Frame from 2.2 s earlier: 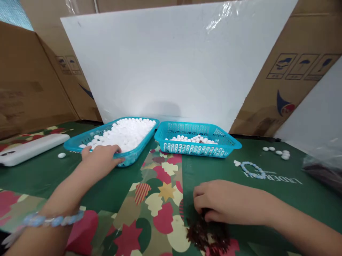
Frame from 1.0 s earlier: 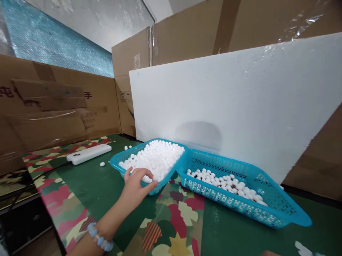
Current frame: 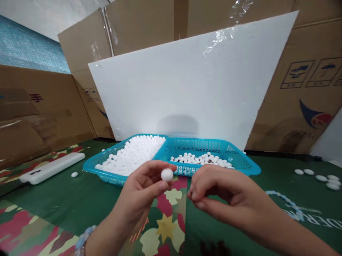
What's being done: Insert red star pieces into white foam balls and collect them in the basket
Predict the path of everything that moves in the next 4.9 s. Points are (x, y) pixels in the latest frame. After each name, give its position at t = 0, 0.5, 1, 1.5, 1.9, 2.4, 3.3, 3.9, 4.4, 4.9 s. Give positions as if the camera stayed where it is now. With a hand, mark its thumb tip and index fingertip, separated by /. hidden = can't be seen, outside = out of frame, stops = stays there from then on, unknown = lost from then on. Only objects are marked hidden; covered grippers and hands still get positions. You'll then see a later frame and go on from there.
white foam ball: (167, 175) (169, 187) (172, 197) (172, 199) (173, 209) (176, 215) (174, 199) (175, 192) (191, 170) hidden
dark red star piece: (192, 196) (184, 196) (183, 199) (182, 202) (181, 204) (182, 207) (178, 196) hidden hidden hidden
left hand: (173, 180)/(170, 165) (174, 195)/(167, 174) (177, 205)/(170, 188) (175, 209)/(171, 191) (181, 225)/(173, 209) (184, 234)/(178, 218) (173, 201)/(171, 196) (173, 193)/(172, 202) (129, 162)/(128, 157) unknown
right hand: (197, 196)/(197, 210) (186, 197)/(185, 201) (182, 198)/(179, 209) (182, 200)/(181, 208) (185, 206)/(185, 204) (185, 200)/(185, 213) (182, 190)/(173, 198) (179, 195)/(171, 192) (196, 165)/(194, 184) (211, 187)/(198, 185)

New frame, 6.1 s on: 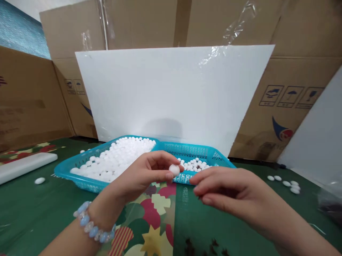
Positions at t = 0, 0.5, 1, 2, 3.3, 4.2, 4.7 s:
white foam ball: (174, 171) (187, 176) (194, 184) (196, 188) (198, 189) (194, 188) (193, 187)
dark red star piece: (199, 197) hidden hidden hidden (210, 192) (204, 189) (203, 188)
left hand: (179, 176)/(180, 167) (188, 181)/(186, 172) (195, 189)/(195, 179) (195, 192)/(197, 182) (197, 196)/(200, 184) (192, 193)/(204, 190) (192, 194)/(202, 180)
right hand: (201, 195)/(195, 205) (208, 187)/(203, 185) (209, 195)/(216, 190) (205, 197)/(213, 182) (210, 194)/(218, 175) (203, 191)/(210, 176) (204, 190)/(211, 178)

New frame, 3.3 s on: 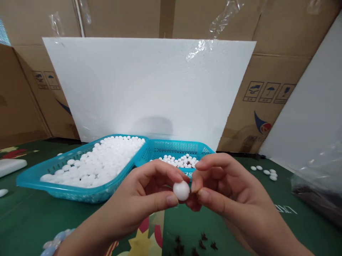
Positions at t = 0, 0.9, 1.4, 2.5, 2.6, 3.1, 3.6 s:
white foam ball: (181, 191) (179, 189) (178, 188) (181, 192) (180, 194) (180, 201) (183, 204)
dark red star piece: (193, 193) (188, 190) (187, 188) (192, 195) (191, 195) (190, 198) hidden
left hand: (181, 198)/(183, 185) (178, 194)/(189, 191) (178, 195)/(186, 180) (178, 199)/(187, 188) (178, 200)/(191, 190) (179, 206)/(192, 196) (184, 210)/(208, 211)
right hand: (194, 196)/(202, 173) (188, 192)/(194, 175) (189, 190)/(195, 177) (189, 187)/(202, 191) (188, 186)/(199, 190) (196, 197)/(184, 194) (197, 193)/(189, 195)

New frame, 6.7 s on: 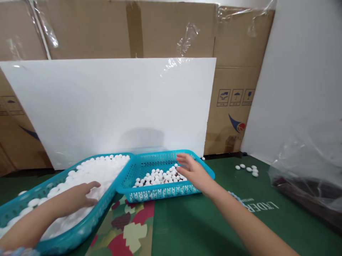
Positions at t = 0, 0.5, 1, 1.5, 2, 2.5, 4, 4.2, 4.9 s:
white foam ball: hidden hidden hidden hidden hidden (88, 175) (151, 222) (156, 223) (158, 235)
left hand: (94, 197)/(99, 186) (85, 206)/(87, 206) (90, 210)/(88, 208) (83, 212)/(91, 207) (82, 212)/(92, 207) (98, 168)/(93, 158) (155, 244)/(163, 215) (157, 242)/(162, 220) (164, 251)/(168, 233)
right hand: (176, 165)/(173, 157) (187, 229)/(171, 227) outside outside outside (173, 227)/(164, 246) unknown

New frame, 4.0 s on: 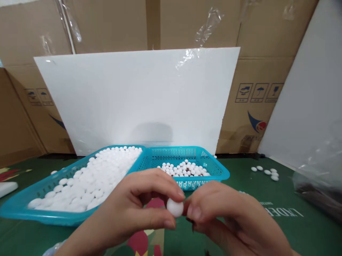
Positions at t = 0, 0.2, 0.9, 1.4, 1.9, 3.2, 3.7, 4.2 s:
white foam ball: (175, 207) (179, 208) (182, 219) (182, 224) (178, 226) (185, 228) (185, 223) (183, 219)
dark red star piece: hidden (193, 228) hidden (196, 236) (192, 234) (195, 235) (192, 230) hidden
left hand: (179, 227)/(188, 202) (179, 225)/(185, 206) (188, 234)/(193, 219) (190, 253)/(190, 232) outside/(189, 232) (194, 246)/(194, 236) (193, 231)/(189, 240) (190, 239)/(187, 236)

